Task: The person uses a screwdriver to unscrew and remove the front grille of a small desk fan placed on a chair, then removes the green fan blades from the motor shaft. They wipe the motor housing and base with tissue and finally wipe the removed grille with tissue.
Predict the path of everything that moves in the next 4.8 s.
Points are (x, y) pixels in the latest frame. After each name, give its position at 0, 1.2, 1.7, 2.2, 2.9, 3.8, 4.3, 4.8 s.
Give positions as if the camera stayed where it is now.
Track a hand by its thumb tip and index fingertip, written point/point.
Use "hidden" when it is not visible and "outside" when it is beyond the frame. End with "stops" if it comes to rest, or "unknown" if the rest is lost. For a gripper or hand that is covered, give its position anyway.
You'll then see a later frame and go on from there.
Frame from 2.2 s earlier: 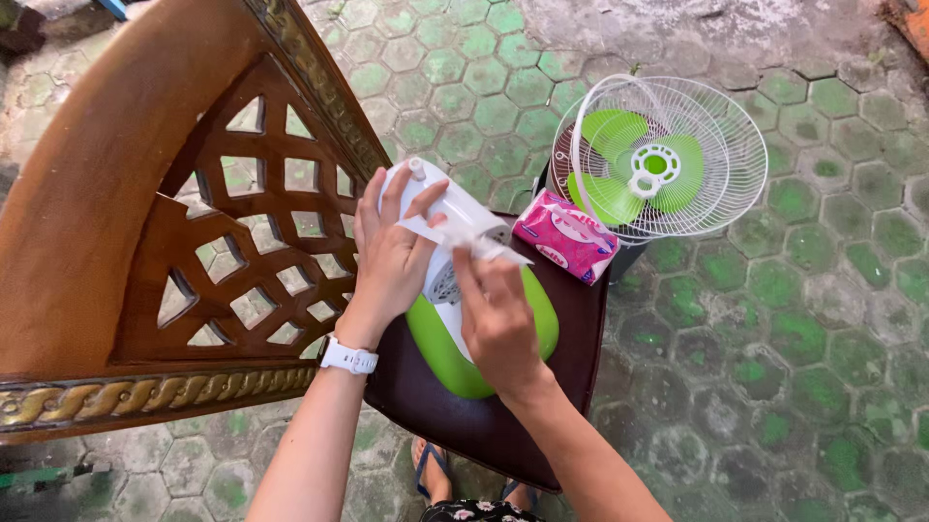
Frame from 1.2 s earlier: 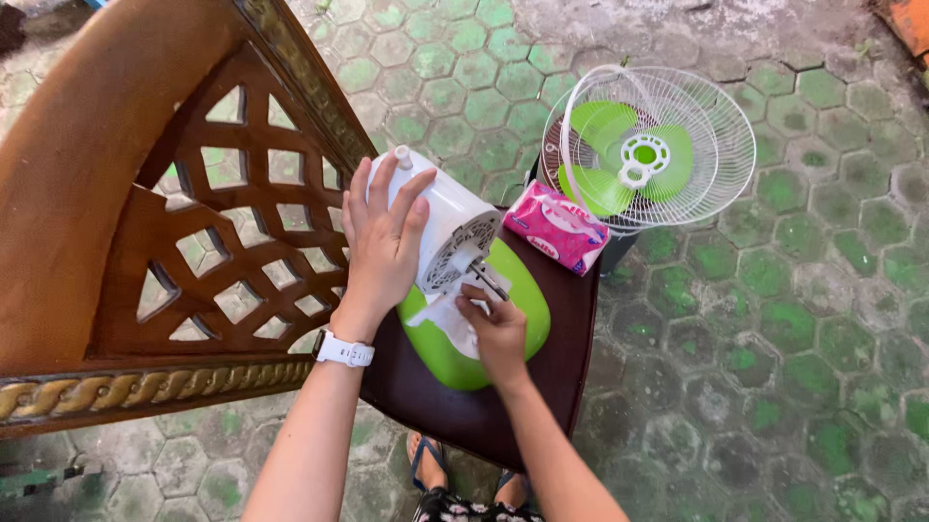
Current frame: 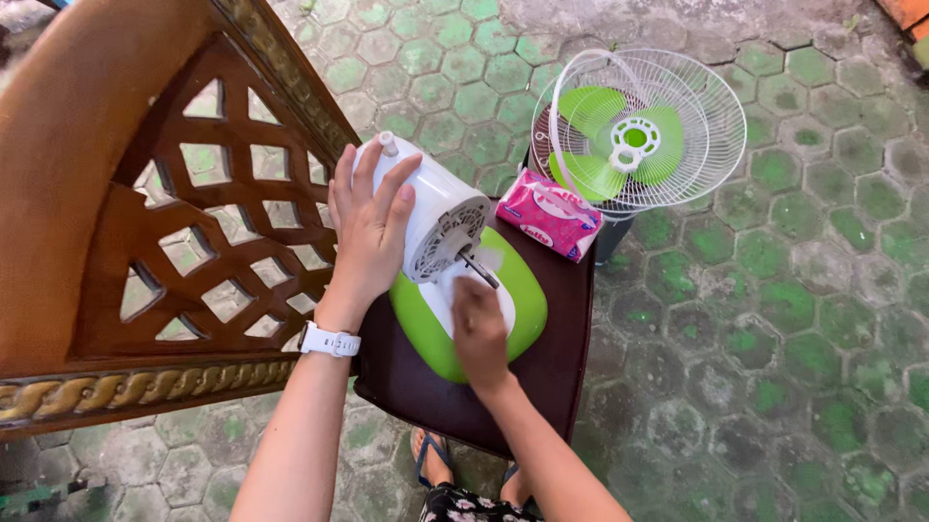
white tissue: (480, 268) (480, 285) (439, 255) (423, 276) (501, 232) (397, 249) (382, 223) (390, 221)
left hand: (405, 190)/(418, 162) (408, 191)/(420, 164) (405, 194)/(416, 166) (406, 193)/(417, 163) (410, 197)/(421, 167) (423, 262)/(393, 228) (378, 260)/(397, 235) (363, 262)/(402, 227)
right hand: (457, 294)/(457, 276) (466, 285)/(471, 277) (425, 277)/(423, 264) (424, 297)/(417, 285) (490, 265)/(498, 243) (433, 294)/(397, 273) (415, 275)/(424, 240) (422, 269)/(429, 241)

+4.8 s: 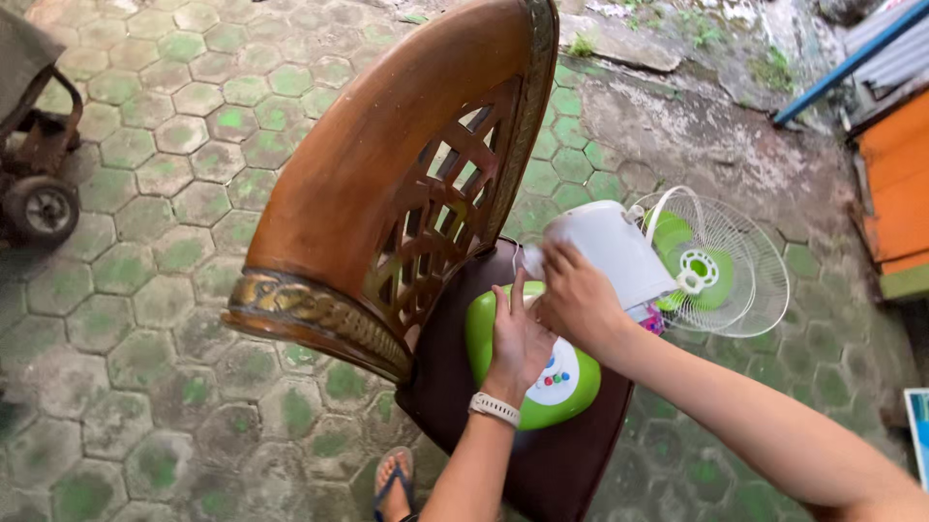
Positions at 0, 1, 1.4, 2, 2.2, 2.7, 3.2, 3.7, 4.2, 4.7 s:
white tissue: (531, 261) hidden hidden hidden (605, 302) (568, 242) (604, 229) (570, 276) (597, 272) (547, 337)
left hand: (493, 286)/(524, 268) (580, 271)/(530, 256) (602, 283)/(518, 257) (563, 266)/(512, 248) (558, 257)/(493, 233) (602, 266)/(534, 224) (609, 287)/(545, 240) (613, 294)/(550, 254) (606, 290)/(544, 252) (594, 280)/(517, 255)
right hand: (546, 312)/(558, 291) (625, 300)/(612, 277) (631, 264)/(608, 274) (605, 280)/(583, 274) (618, 298)/(604, 286) (584, 258)/(575, 246) (615, 259)/(600, 235) (575, 297)/(565, 292) (608, 285)/(599, 281) (555, 328)/(549, 324)

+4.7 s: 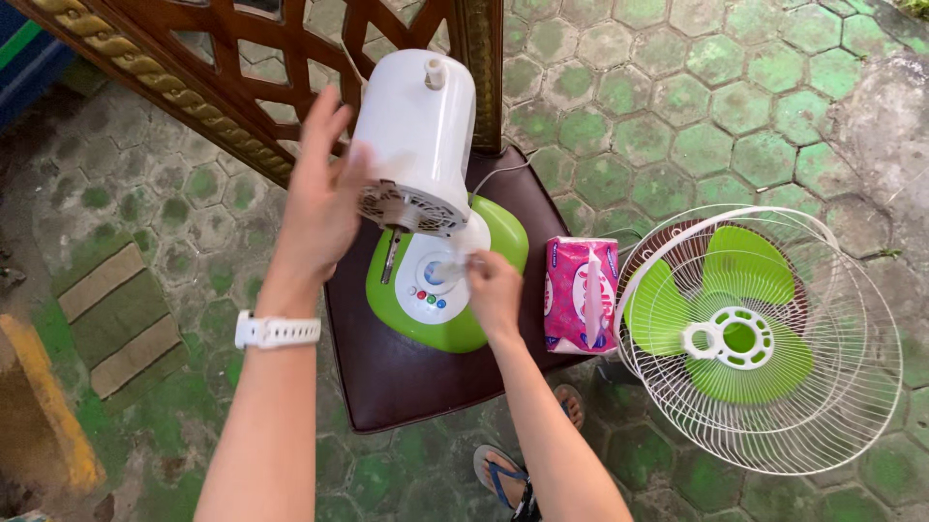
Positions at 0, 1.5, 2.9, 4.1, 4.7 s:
white tissue: (457, 261) (480, 279) hidden (465, 291) (466, 249)
left hand: (370, 149)/(338, 85) (448, 328)/(441, 294) (446, 307)/(431, 316) (459, 303)/(446, 299) (468, 282)/(436, 271)
right hand: (472, 259)/(472, 252) (497, 320)/(482, 278) (453, 269)/(428, 229) (480, 275)/(471, 265) (430, 210)/(419, 196)

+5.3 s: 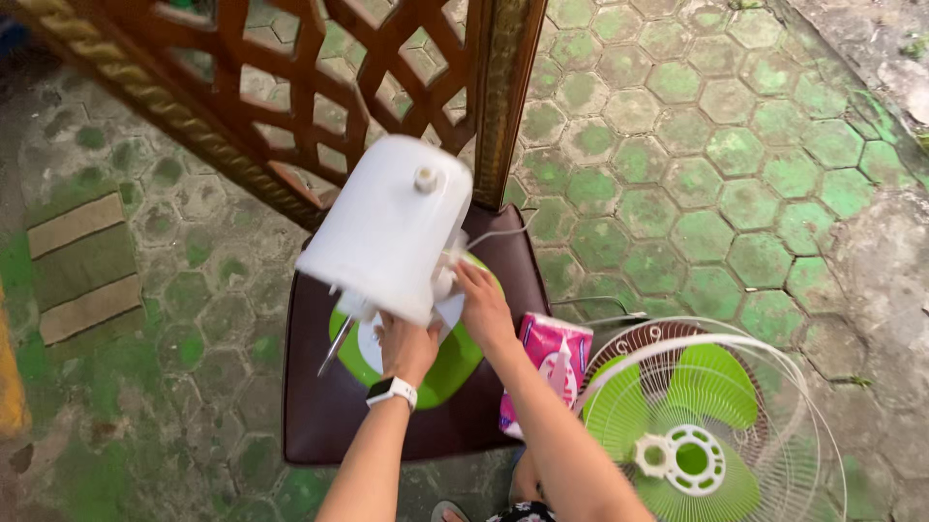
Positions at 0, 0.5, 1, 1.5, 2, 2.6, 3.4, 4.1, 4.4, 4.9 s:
white tissue: (453, 258) (474, 276) (442, 300) (361, 321) (328, 334) (339, 304) (334, 321) (338, 365) (375, 350) (463, 314)
left hand: (437, 327)/(414, 307) (404, 404)/(389, 371) (399, 411)/(396, 367) (408, 423)/(400, 370) (414, 423)/(414, 384) (415, 428)/(407, 382) (409, 430)/(400, 378) (402, 439)/(395, 400) (372, 457)/(370, 431) (397, 410)/(395, 379)
right hand: (473, 297)/(458, 265) (458, 313)/(474, 283) (401, 355)/(429, 322) (380, 361)/(382, 326) (347, 370)/(355, 337) (356, 356)/(359, 315) (354, 359)/(354, 335) (358, 405)/(357, 360) (392, 396)/(378, 350) (431, 378)/(457, 335)

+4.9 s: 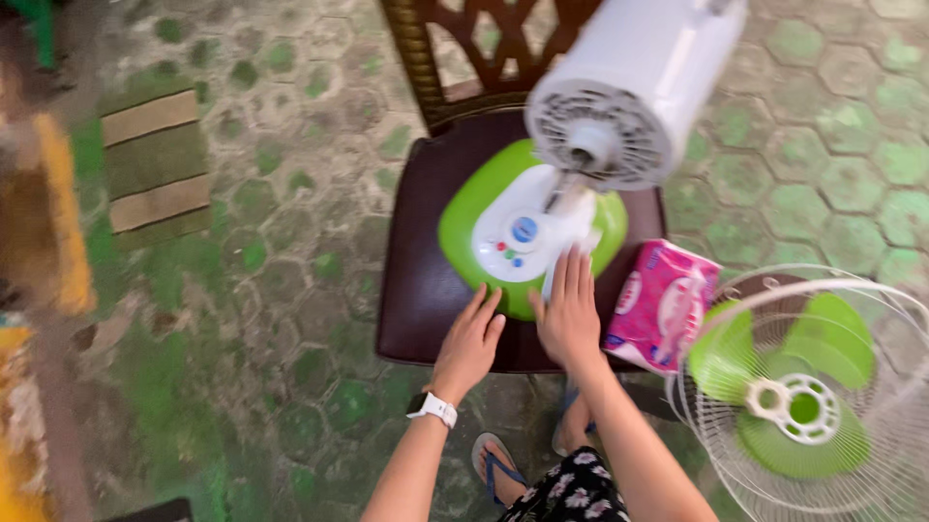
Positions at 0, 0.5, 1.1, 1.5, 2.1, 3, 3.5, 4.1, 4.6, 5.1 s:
white tissue: (576, 235) (546, 284) (625, 241) (600, 163) (564, 190) (555, 225) (566, 213) (529, 133) (552, 196) (576, 263)
left hand: (500, 318)/(496, 291) (492, 327)/(499, 292) (485, 336)/(494, 294) (488, 342)/(493, 295) (524, 282)/(491, 228) (513, 303)/(486, 236) (507, 313)/(473, 258) (507, 315)/(467, 266) (512, 309)/(474, 261) (516, 307)/(479, 264)
right hand: (530, 295)/(566, 255) (507, 318)/(535, 285) (579, 266)/(609, 231) (580, 218)/(582, 175) (552, 210)/(575, 168) (562, 236)/(564, 184) (574, 235)/(560, 184) (534, 181)/(526, 151) (540, 204)/(532, 206) (594, 274)/(586, 275)

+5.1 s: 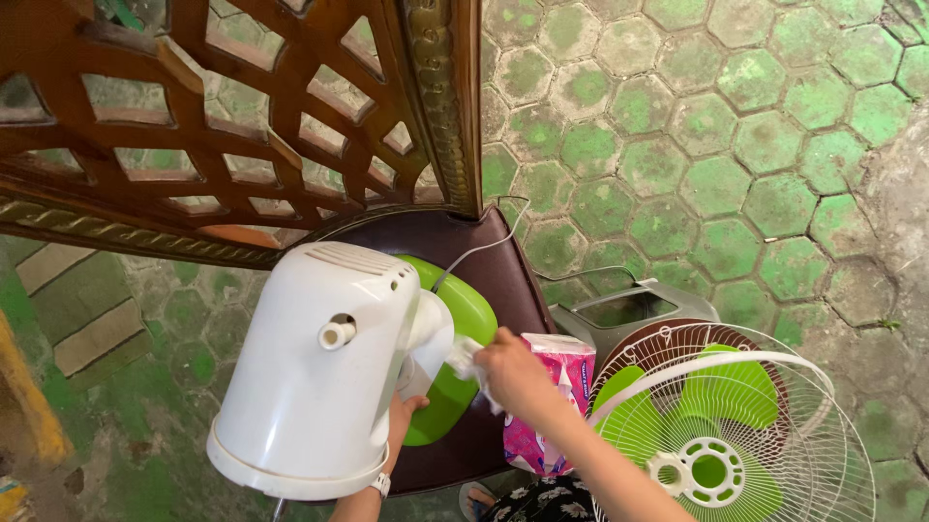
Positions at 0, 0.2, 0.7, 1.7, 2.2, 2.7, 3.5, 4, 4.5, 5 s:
white tissue: (467, 360) (492, 330) (461, 288) (471, 286) (446, 370) (350, 362) (352, 290) (409, 284) (523, 363) (296, 282)
left hand: (431, 403)/(385, 368) (431, 401)/(385, 364) (436, 395)/(402, 364) (435, 390)/(409, 365) (411, 404)/(366, 361) (389, 420)/(374, 377) (404, 421)/(383, 380) (407, 419)/(384, 377) (323, 408)/(313, 377) (284, 399)/(294, 335)
right hand: (486, 369)/(480, 369) (504, 317)/(497, 309) (464, 320)/(453, 298) (475, 312)/(462, 288) (443, 402)/(429, 367) (373, 387)/(358, 357) (342, 322)/(348, 297) (411, 326)/(415, 300) (510, 418)/(523, 385) (306, 321)/(303, 299)

